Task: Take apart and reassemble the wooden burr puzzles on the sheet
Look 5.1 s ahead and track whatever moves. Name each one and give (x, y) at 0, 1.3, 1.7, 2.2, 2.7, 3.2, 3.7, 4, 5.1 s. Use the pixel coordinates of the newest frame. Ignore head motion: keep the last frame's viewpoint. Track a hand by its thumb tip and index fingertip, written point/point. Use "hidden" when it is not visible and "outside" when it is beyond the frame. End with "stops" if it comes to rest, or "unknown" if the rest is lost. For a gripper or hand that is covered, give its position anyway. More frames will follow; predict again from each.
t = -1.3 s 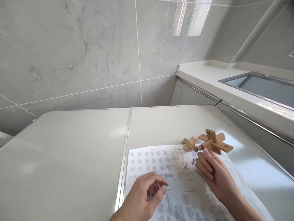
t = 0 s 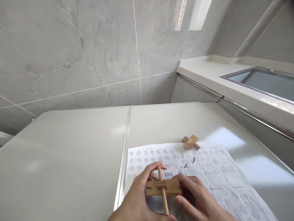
flat wooden slat with notched slot: (162, 185) (169, 183) (168, 191) (157, 184) (138, 157) (139, 159) (138, 157) stops
flat notched wooden slat marked 1: (164, 187) (162, 182) (163, 179) (170, 162) (171, 164) (170, 167) (168, 171) (168, 172) (169, 188)
flat slotted wooden slat marked 2: (164, 192) (167, 188) (166, 183) (172, 165) (173, 166) (172, 169) (171, 174) (171, 176) (174, 193)
left hand: outside/(162, 167) outside/(165, 171) (176, 218)/(174, 194) (163, 189)/(163, 183) (141, 158)/(141, 156) (143, 159)/(144, 158) (139, 159)/(140, 154) (140, 160)/(140, 152) (158, 178)/(160, 181)

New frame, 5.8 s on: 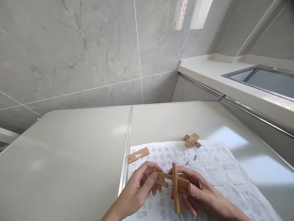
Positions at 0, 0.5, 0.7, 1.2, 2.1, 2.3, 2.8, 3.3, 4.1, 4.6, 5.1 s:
flat slotted wooden slat marked 2: (175, 187) (184, 185) (184, 185) (182, 185) (183, 184) (183, 185) (184, 190) (184, 193) (187, 192) (186, 189) (187, 189)
left hand: (159, 172)/(161, 175) (158, 170)/(160, 174) (157, 170)/(160, 173) (156, 168)/(160, 172) (156, 167)/(159, 171) (156, 168)/(159, 172) (158, 169)/(161, 173) (159, 169)/(161, 174) (160, 170)/(161, 175) (158, 169)/(160, 174) (157, 169)/(159, 174)
right hand: (187, 186)/(166, 175) (182, 176)/(174, 174) (182, 175)/(174, 173) (182, 177)/(169, 173) (181, 178)/(172, 173) (182, 178)/(174, 175) (186, 187)/(180, 187) (186, 190)/(180, 187) (187, 185)/(183, 183) (186, 184)/(183, 183) (185, 181)/(184, 181)

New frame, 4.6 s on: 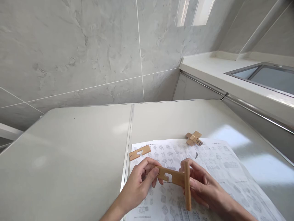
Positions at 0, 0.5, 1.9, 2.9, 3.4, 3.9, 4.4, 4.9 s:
flat notched wooden slat marked 1: (171, 176) (170, 175) (162, 166) (162, 166) (161, 167) (163, 170) (164, 171) (152, 157)
flat slotted wooden slat marked 2: (187, 185) (189, 185) (178, 175) (183, 176) (183, 177) (182, 176) (175, 175) (159, 162)
left hand: (160, 166)/(161, 171) (159, 166)/(160, 171) (156, 170)/(158, 169) (156, 171)/(158, 170) (156, 171)/(158, 171) (159, 179)/(164, 178) (160, 181)/(165, 179) (154, 168)/(157, 164)
right hand: (187, 180)/(184, 179) (187, 178)/(185, 177) (177, 171)/(174, 160) (180, 165)/(179, 161) (179, 165)/(179, 161) (179, 165)/(179, 161) (176, 171)/(172, 164) (177, 182)/(166, 172)

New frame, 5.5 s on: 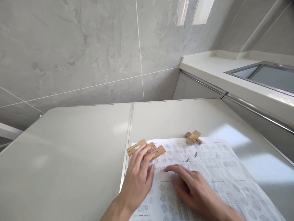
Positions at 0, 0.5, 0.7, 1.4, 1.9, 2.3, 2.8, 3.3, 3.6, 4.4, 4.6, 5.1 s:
notched wooden block: (193, 138) (193, 138) (193, 138) (193, 138) (193, 138) (193, 138) (193, 138) (193, 138) (193, 138) (183, 145) (178, 163) (168, 191)
notched wooden block marked 2: (196, 139) (196, 139) (196, 139) (196, 139) (196, 139) (196, 139) (196, 139) (196, 139) (196, 139) (185, 143) (179, 158) (172, 191)
notched wooden block: (192, 136) (192, 136) (192, 136) (192, 136) (192, 136) (192, 136) (192, 136) (192, 136) (192, 136) (181, 144) (174, 161) (163, 189)
left hand: (151, 164)/(157, 158) (155, 184)/(161, 195) (155, 184)/(161, 194) (155, 184)/(161, 194) (155, 184)/(161, 194) (155, 184)/(161, 194) (156, 184)/(161, 194) (155, 184)/(161, 194) (153, 185)/(161, 194) (155, 184)/(162, 193) (161, 182)/(162, 168) (181, 219)/(171, 175)
right hand: (176, 179)/(166, 171) (176, 178)/(166, 174) (176, 178)/(167, 175) (176, 178)/(166, 176) (176, 178)/(166, 177) (176, 178)/(166, 177) (176, 178)/(166, 177) (184, 162)/(181, 149) (191, 150)/(194, 139) (189, 151)/(187, 150) (187, 161)/(184, 170) (178, 188)/(173, 188)

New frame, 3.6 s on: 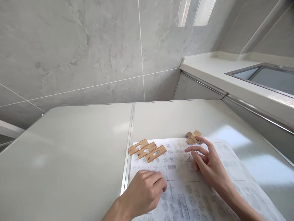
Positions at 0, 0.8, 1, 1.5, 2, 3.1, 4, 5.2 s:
notched wooden block: (194, 137) (185, 145) (179, 162) (170, 189) (172, 196) (170, 190) (168, 187) (167, 180)
notched wooden block marked 2: (196, 139) (186, 142) (180, 157) (174, 189) (178, 195) (174, 187) (173, 183) (174, 178)
notched wooden block: (193, 136) (182, 144) (176, 159) (165, 187) (167, 191) (165, 184) (164, 181) (161, 174)
left hand: (155, 184)/(163, 193) (156, 183)/(164, 191) (163, 181)/(164, 167) (183, 216)/(172, 173) outside/(178, 179) (187, 216)/(168, 180) (184, 213)/(167, 181) (183, 201)/(169, 168)
right hand: (192, 150)/(195, 139) (190, 150)/(188, 150) (188, 160)/(185, 169) (180, 186)/(175, 186) (179, 202)/(176, 207) (175, 186)/(171, 184) (179, 185)/(170, 179) (172, 184)/(167, 169)

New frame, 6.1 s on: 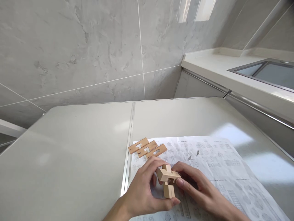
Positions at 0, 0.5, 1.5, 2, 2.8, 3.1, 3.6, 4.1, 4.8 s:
notched wooden block: (168, 184) (167, 185) (172, 204) (158, 174) (153, 173) (152, 173) (147, 173) stops
notched wooden block marked 2: (187, 188) (200, 205) (184, 213) (167, 174) (161, 171) (158, 173) (152, 174) stops
notched wooden block: (168, 176) (175, 171) (168, 184) (174, 157) (169, 167) (164, 168) (157, 169) stops
left hand: (181, 206)/(171, 171) (180, 210)/(171, 176) outside/(192, 198) (169, 190)/(165, 163) (162, 181)/(158, 163) (163, 189)/(157, 163) (134, 143)/(131, 146) (129, 139)/(126, 143) (131, 140)/(127, 144)
right hand: (177, 178)/(174, 184) (181, 174)/(175, 179) (179, 189)/(169, 184) (180, 164)/(179, 167) (174, 175)/(177, 178) (172, 183)/(167, 176) (172, 196)/(162, 189) (180, 178)/(173, 182) (178, 179)/(172, 184)

